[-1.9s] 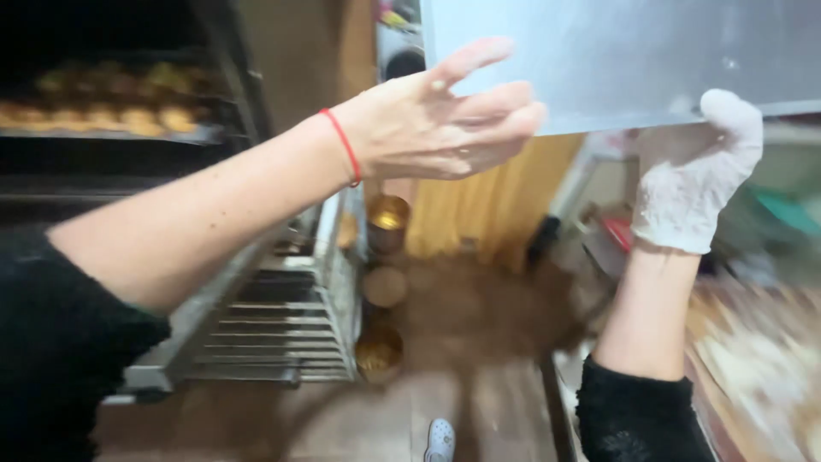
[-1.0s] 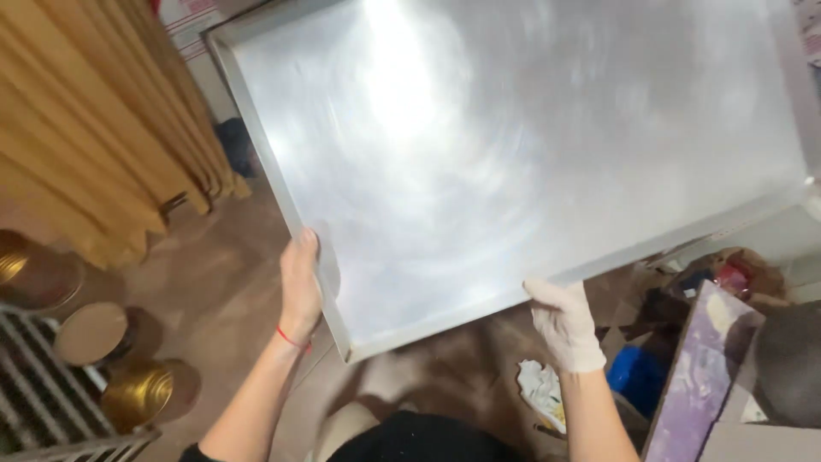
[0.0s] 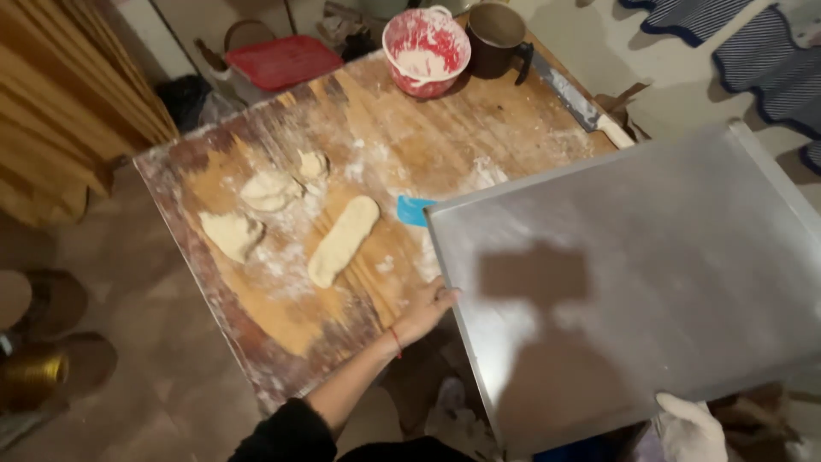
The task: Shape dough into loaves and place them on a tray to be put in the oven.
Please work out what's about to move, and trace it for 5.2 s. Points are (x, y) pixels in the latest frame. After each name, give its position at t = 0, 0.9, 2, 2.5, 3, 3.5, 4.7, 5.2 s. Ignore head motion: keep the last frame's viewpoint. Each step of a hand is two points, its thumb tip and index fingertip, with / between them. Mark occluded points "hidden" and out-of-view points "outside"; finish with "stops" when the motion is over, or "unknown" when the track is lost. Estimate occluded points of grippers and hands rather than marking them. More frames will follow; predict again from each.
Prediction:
metal baking tray: (635, 282) (496, 243) (500, 208) stops
long flat dough loaf: (344, 240) (344, 240) (352, 224) (360, 225) (427, 231) (432, 235) (433, 244) (433, 244)
large dough piece: (271, 191) (271, 191) (271, 191) (271, 191) (271, 191) (271, 191) (271, 191) (278, 172)
left hand: (458, 294)/(455, 291) (433, 346)/(428, 343) (338, 256)/(307, 245) (349, 254)/(332, 251) (408, 266)/(395, 244) (423, 268)/(409, 257) (373, 239)/(362, 220) (289, 175)/(279, 160)
right hand: (663, 390)/(669, 357) (575, 273)/(549, 274) (392, 197)/(377, 174) (370, 212)/(359, 196) (434, 192)/(424, 191) (442, 200)/(438, 196) (410, 200)/(403, 189) (367, 197)/(357, 175)

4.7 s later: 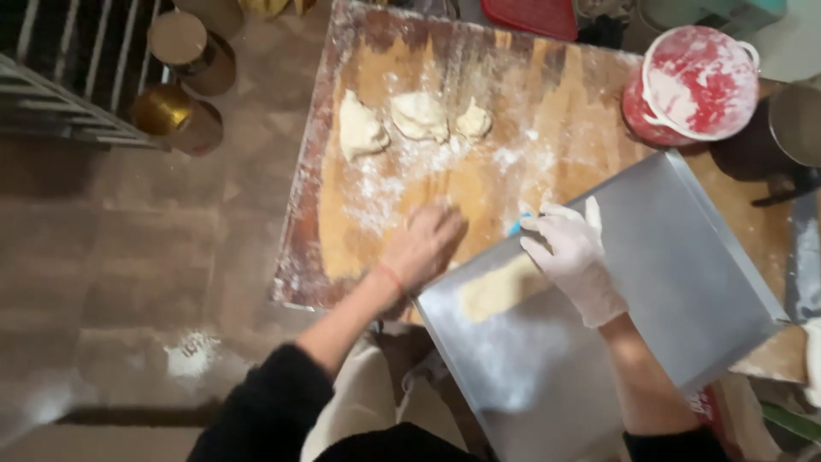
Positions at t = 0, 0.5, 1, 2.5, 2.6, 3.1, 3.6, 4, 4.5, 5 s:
large dough piece: (419, 115) (426, 109) (423, 123) (396, 198) (403, 194) (423, 182) (432, 178) (434, 164) (427, 141) (427, 155)
left hand: (455, 244)/(461, 220) (434, 120)/(438, 99) (428, 138)/(442, 115) (391, 177)/(399, 177) (400, 173)/(406, 173) (413, 157)/(429, 163) (411, 153)/(434, 154) (414, 142)/(430, 140) (402, 119)/(419, 117) (401, 117)/(423, 128)
right hand: (523, 244)/(525, 228) (484, 210)/(493, 182) (515, 222)/(522, 197) (643, 106)/(648, 99) (635, 104)/(631, 100) (681, 84)/(675, 77) (580, 55)/(569, 54) (424, 53)/(428, 53) (425, 93)/(423, 83) (440, 127)/(431, 120)

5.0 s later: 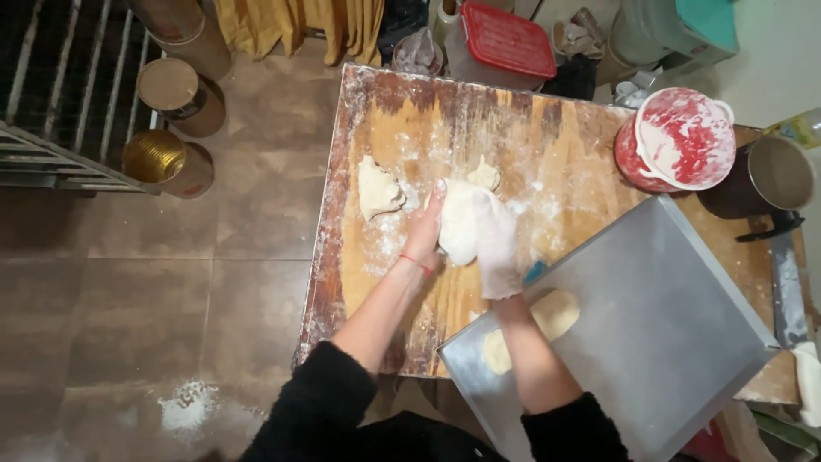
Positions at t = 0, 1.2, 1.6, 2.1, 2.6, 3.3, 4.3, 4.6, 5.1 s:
large dough piece: (464, 221) (482, 234) (448, 216) (473, 225) (448, 214) (461, 213) (452, 209) (477, 214) (455, 210)
left hand: (433, 183)/(450, 188) (458, 215)/(458, 219) (427, 192)/(442, 193) (447, 208)/(440, 184) (408, 188)/(429, 186) (438, 179)/(457, 177) (431, 178)/(450, 177) (431, 188)/(456, 188) (438, 172)/(445, 174)
right hand: (481, 200)/(468, 190) (489, 211)/(480, 203) (490, 223)/(479, 211) (483, 216)/(481, 205) (474, 231)/(483, 205) (470, 209)/(487, 191) (497, 203)/(493, 187) (489, 215)/(490, 194) (495, 206)/(491, 186)

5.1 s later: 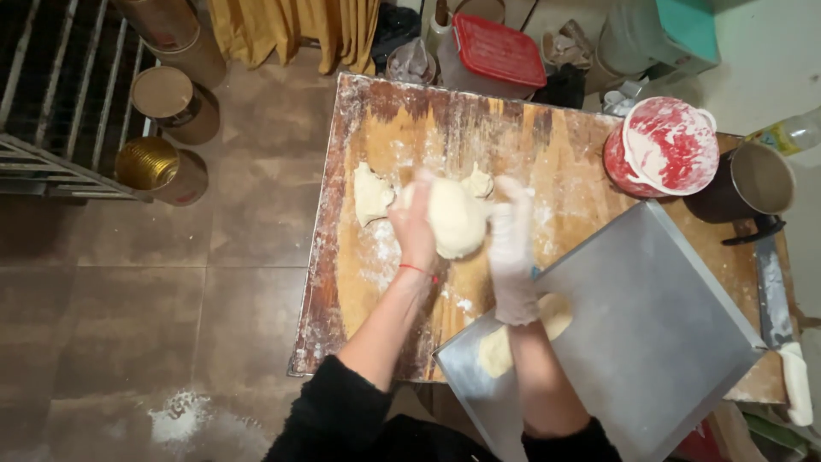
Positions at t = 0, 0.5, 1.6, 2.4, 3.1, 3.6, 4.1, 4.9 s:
large dough piece: (453, 217) (482, 223) (450, 213) (477, 214) (487, 218) (475, 222) (497, 205) (458, 215)
left hand: (435, 180)/(443, 182) (459, 201)/(451, 187) (427, 181)/(440, 175) (474, 198)/(473, 186) (458, 191)/(450, 175) (476, 191)/(481, 184) (476, 184)/(457, 161) (412, 181)/(442, 178)
right hand: (491, 212)/(488, 193) (495, 206)/(489, 192) (508, 215)/(494, 207) (503, 200)/(496, 191) (512, 212)/(509, 195) (545, 203)/(517, 168) (529, 221)/(521, 198) (498, 234)/(493, 200)

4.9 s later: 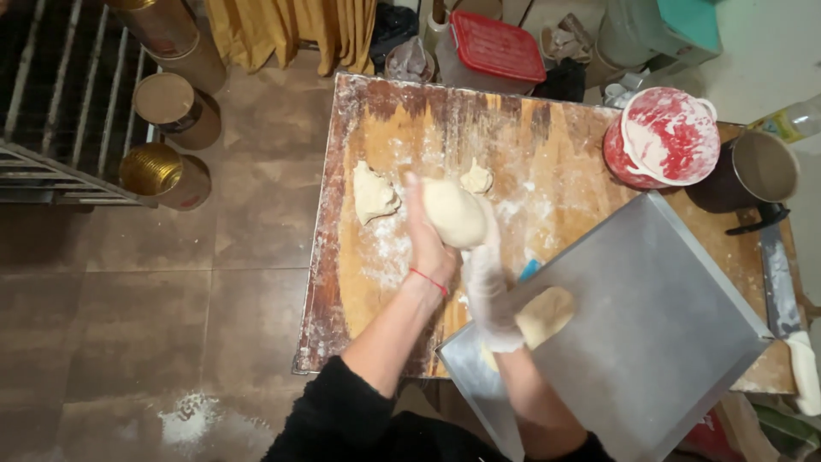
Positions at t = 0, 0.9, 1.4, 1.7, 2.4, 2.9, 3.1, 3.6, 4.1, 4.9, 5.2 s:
large dough piece: (453, 213) (445, 203) (496, 227) (489, 235) (492, 231) (441, 252) (436, 277) (453, 242) (445, 264) (450, 278) (460, 227)
small dough scrap: (476, 178) (476, 178) (476, 178) (476, 178) (476, 178) (476, 178) (476, 178) (489, 173) (507, 175) (501, 188) (501, 188)
left hand: (406, 180)/(437, 177) (410, 177)/(437, 175) (472, 213)/(486, 182) (479, 206)/(496, 204) (459, 200)/(495, 187) (450, 248)/(434, 233) (461, 311)/(454, 272) (494, 236)/(473, 197) (491, 269)/(478, 224) (484, 293)/(467, 246) (503, 186)/(482, 146)
right hand: (493, 230)/(488, 197) (533, 234)/(501, 187) (539, 213)/(520, 189) (572, 211)/(532, 165) (538, 214)/(520, 177) (585, 232)/(542, 204) (583, 262)/(549, 239) (504, 170)/(511, 148) (502, 186)/(515, 159) (561, 271)/(576, 252) (566, 265)/(584, 247)

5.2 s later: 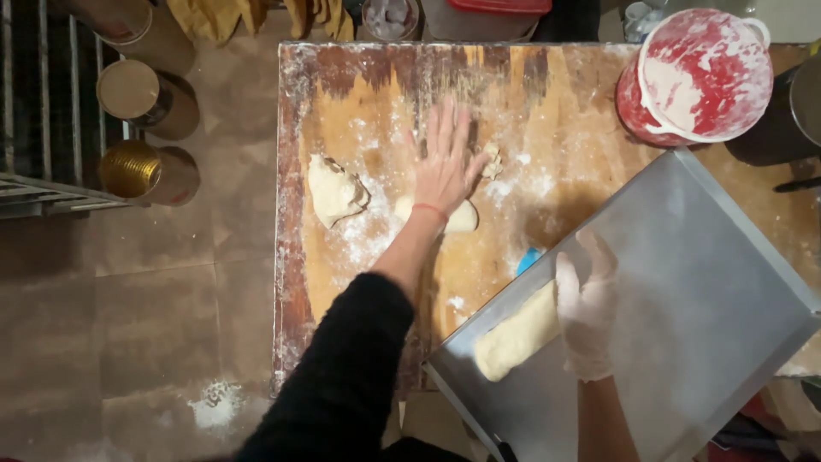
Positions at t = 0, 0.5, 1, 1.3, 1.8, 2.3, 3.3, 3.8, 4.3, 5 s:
large dough piece: (439, 214) (427, 283) (405, 248) (412, 211) (408, 283) (414, 190) (415, 233) (412, 231) (414, 278) (425, 227)
left hand: (486, 160)/(456, 114) (454, 305)/(449, 251) (461, 308)/(435, 241) (455, 206)/(430, 166) (444, 322)/(431, 290) (455, 142)/(425, 102) (470, 210)/(440, 171) (450, 202)/(428, 160) (440, 320)/(425, 276) (424, 228)/(415, 191)
right hand: (562, 259)/(584, 234) (519, 277)/(529, 248) (490, 276)/(500, 250) (452, 269)/(464, 238) (491, 285)/(501, 261) (501, 273)/(514, 247) (496, 293)/(512, 266) (476, 286)/(487, 260) (467, 298)/(478, 269) (440, 228)/(438, 196)

